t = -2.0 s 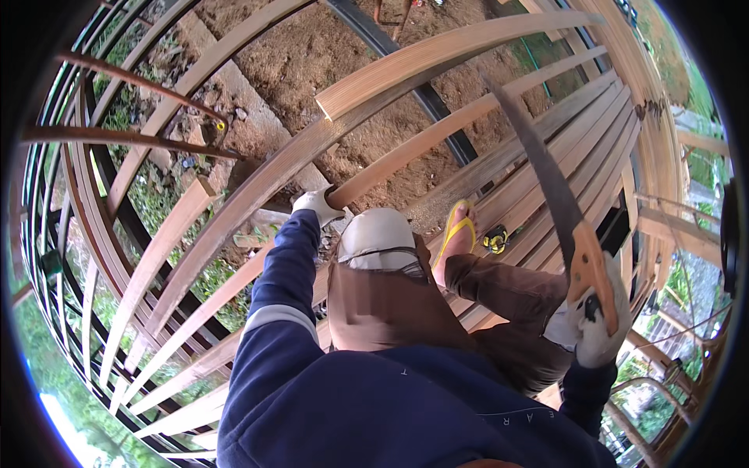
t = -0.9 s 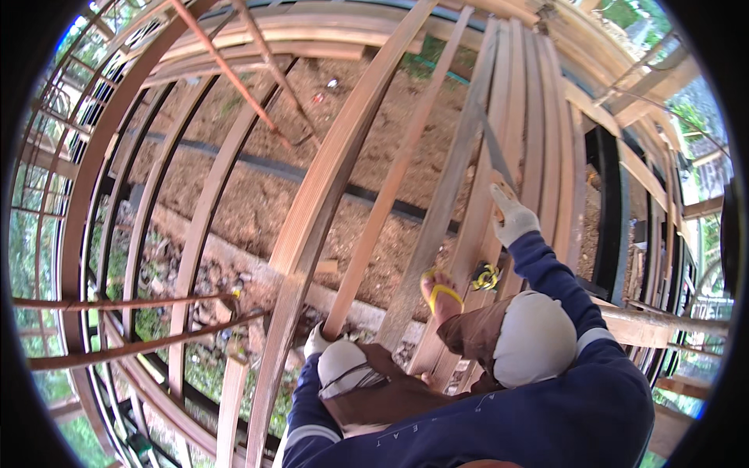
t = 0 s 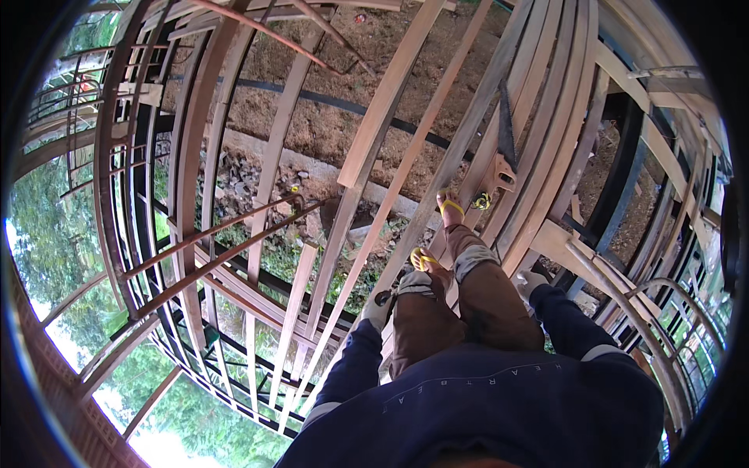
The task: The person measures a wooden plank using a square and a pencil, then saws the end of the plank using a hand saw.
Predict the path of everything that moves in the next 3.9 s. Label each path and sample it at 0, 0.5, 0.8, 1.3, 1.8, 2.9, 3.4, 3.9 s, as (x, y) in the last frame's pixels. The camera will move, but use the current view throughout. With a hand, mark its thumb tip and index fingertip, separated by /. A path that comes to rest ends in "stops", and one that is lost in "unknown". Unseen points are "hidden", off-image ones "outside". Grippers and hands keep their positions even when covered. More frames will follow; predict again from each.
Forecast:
left hand: (392, 296)/(387, 292) (362, 300)/(361, 296) (347, 292)/(348, 291) (439, 229)/(435, 227) (463, 218)/(459, 226) (526, 4)/(518, 6) outside/(554, 4) outside
right hand: (520, 284)/(521, 274) (517, 315)/(519, 301) (532, 323)/(537, 312) (586, 319)/(584, 310) (627, 280)/(623, 270) (651, 157)/(647, 166) unknown

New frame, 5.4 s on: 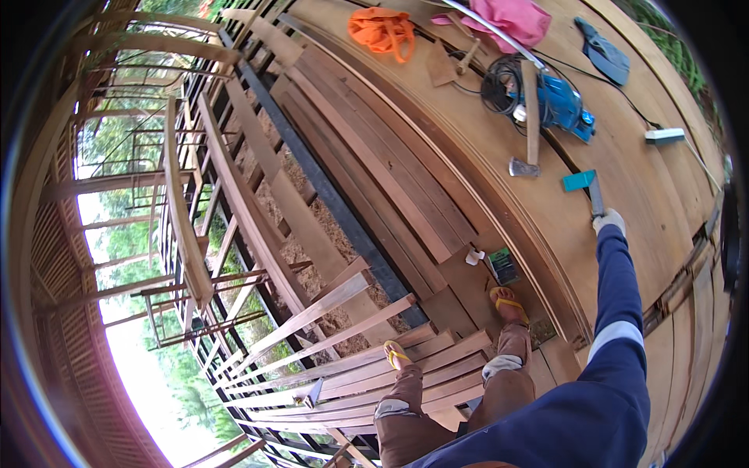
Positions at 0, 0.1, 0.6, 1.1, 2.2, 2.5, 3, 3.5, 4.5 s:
try square with teal handle: (593, 192) (593, 193) (511, 258) (421, 393) (361, 450) (364, 465) (300, 453) (281, 430) (259, 398)
dark pencil: hidden hidden (602, 230) (595, 221) (371, 415) (333, 454) hidden hidden hidden
left hand: (401, 409)/(400, 410) (401, 411)/(399, 413) (396, 381)/(390, 365) (432, 382)/(437, 377) (386, 434)/(369, 420) (385, 448)/(371, 442) outside outside outside
right hand: (596, 214)/(601, 216) (595, 215)/(600, 216) (516, 292)/(518, 286) (592, 228)/(596, 217) (410, 378)/(389, 377) (355, 423)/(362, 428) (306, 443)/(312, 442) (312, 357)/(316, 352) (265, 396)/(268, 392)

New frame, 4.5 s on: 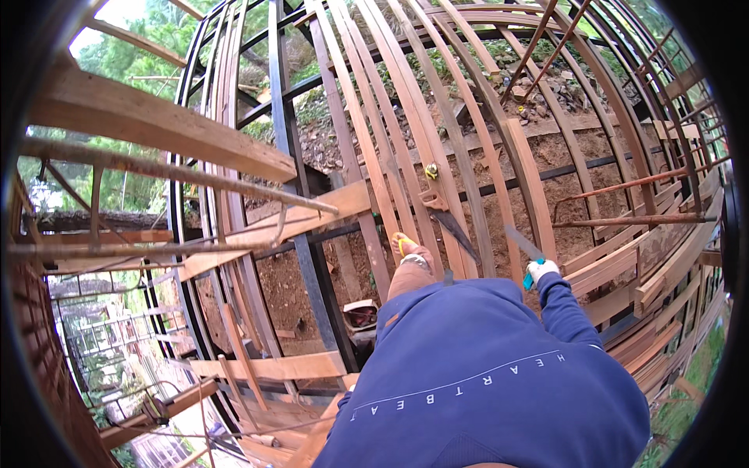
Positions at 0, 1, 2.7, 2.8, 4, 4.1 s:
try square with teal handle: (528, 248) (478, 159) (467, 128) stops
left hand: (371, 370)/(370, 372) (310, 163)/(310, 165) (487, 125)/(487, 126) stops
right hand: (529, 265)/(531, 273) (472, 168)/(478, 181) (450, 136)/(453, 136) (451, 137)/(453, 137) (476, 139)/(485, 138) (476, 138)/(486, 137)

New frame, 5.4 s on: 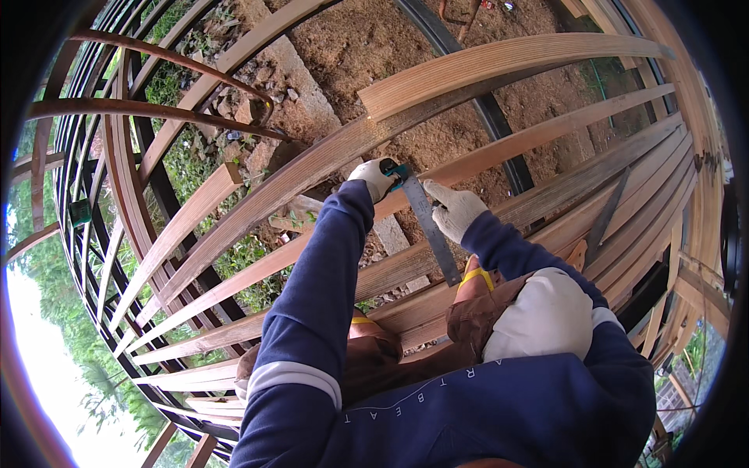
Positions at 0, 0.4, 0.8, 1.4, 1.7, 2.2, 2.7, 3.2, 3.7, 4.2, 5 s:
try square with teal handle: (424, 214) (424, 214) (424, 214) (432, 163) (495, 154) (506, 155) (479, 148) (501, 173) (485, 167) (470, 163) (405, 213)
dark pencil: (435, 202) (436, 202) (437, 201) (463, 163) (480, 160) hidden hidden hidden (471, 176) (459, 178) (448, 187)
long reddish wooden plank: (426, 184) (426, 184) (426, 184) (426, 184) (415, 190) (416, 197) (438, 209) (424, 217) (410, 196) (413, 205) (427, 197)
left hand: (398, 177)/(394, 167) (398, 176)/(394, 168) (397, 177)/(393, 167) (392, 138)/(399, 131) (378, 179)/(376, 173) (388, 228)/(362, 200) (392, 238)/(368, 210) (390, 238)/(374, 228) (382, 230)/(361, 207) (392, 228)/(378, 203) (375, 173)/(371, 166)
right hand: (437, 208)/(427, 185) (449, 227)/(439, 214) (437, 205)/(429, 188) (454, 199)/(446, 184) (492, 199)/(478, 186) (495, 187)/(487, 176) (472, 186)/(464, 176) (493, 202)/(486, 194) (477, 201)/(470, 196) (466, 200)/(458, 195) (441, 226)/(436, 204)

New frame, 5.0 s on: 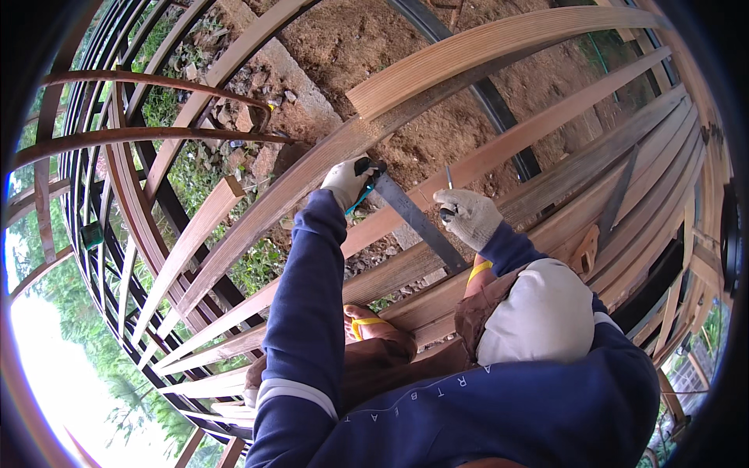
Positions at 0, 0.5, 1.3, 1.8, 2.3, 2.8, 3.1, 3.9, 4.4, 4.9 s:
try square with teal handle: (408, 211) (419, 221) (426, 223) (426, 228) (427, 228) (425, 229) (424, 228) (429, 228) stops
dark pencil: (449, 181) (452, 204) (489, 155) (497, 206) (466, 184) (465, 185) (463, 185) (443, 192) (434, 189) (433, 189)
left hand: (374, 172)/(371, 165) (390, 189)/(388, 178) (398, 193)/(394, 183) (401, 194)/(398, 182) (397, 192)/(394, 183) (393, 194)/(390, 180) (393, 194)/(393, 185) (396, 194)/(396, 185) (404, 192)/(401, 185) (403, 193)/(401, 185)
right hand: (446, 222)/(439, 200) (447, 240)/(439, 220) (490, 188)/(481, 165) (496, 234)/(489, 209) (467, 208)/(458, 192) (465, 210)/(457, 194) (462, 209)/(455, 195) (454, 215)/(444, 197) (448, 210)/(441, 195) (450, 208)/(440, 195)

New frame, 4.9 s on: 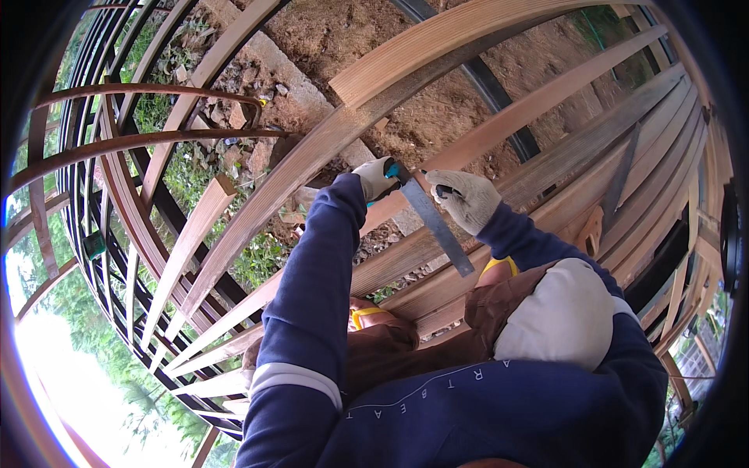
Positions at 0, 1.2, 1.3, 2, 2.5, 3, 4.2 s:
try square with teal handle: (428, 213) (427, 214) (427, 214) (427, 214) (427, 213) (424, 164) (481, 129)
dark pencil: (426, 174) (422, 186) (421, 184) (420, 185) (420, 187) (467, 159) (503, 153)
long reddish wooden plank: (423, 179) (423, 179) (423, 179) (423, 179) (423, 179) (423, 179) (410, 196)
left hand: (397, 180)/(395, 172) (396, 181)/(394, 172) (396, 181)/(394, 172) (397, 180)/(394, 175) (397, 180)/(394, 173) (391, 146)/(392, 133) (409, 220)/(374, 195)
right hand: (444, 194)/(434, 180) (438, 209)/(424, 191) (436, 207)/(423, 188) (435, 210)/(431, 202) (431, 211)/(430, 204) (459, 198)/(460, 171) (490, 184)/(498, 161)

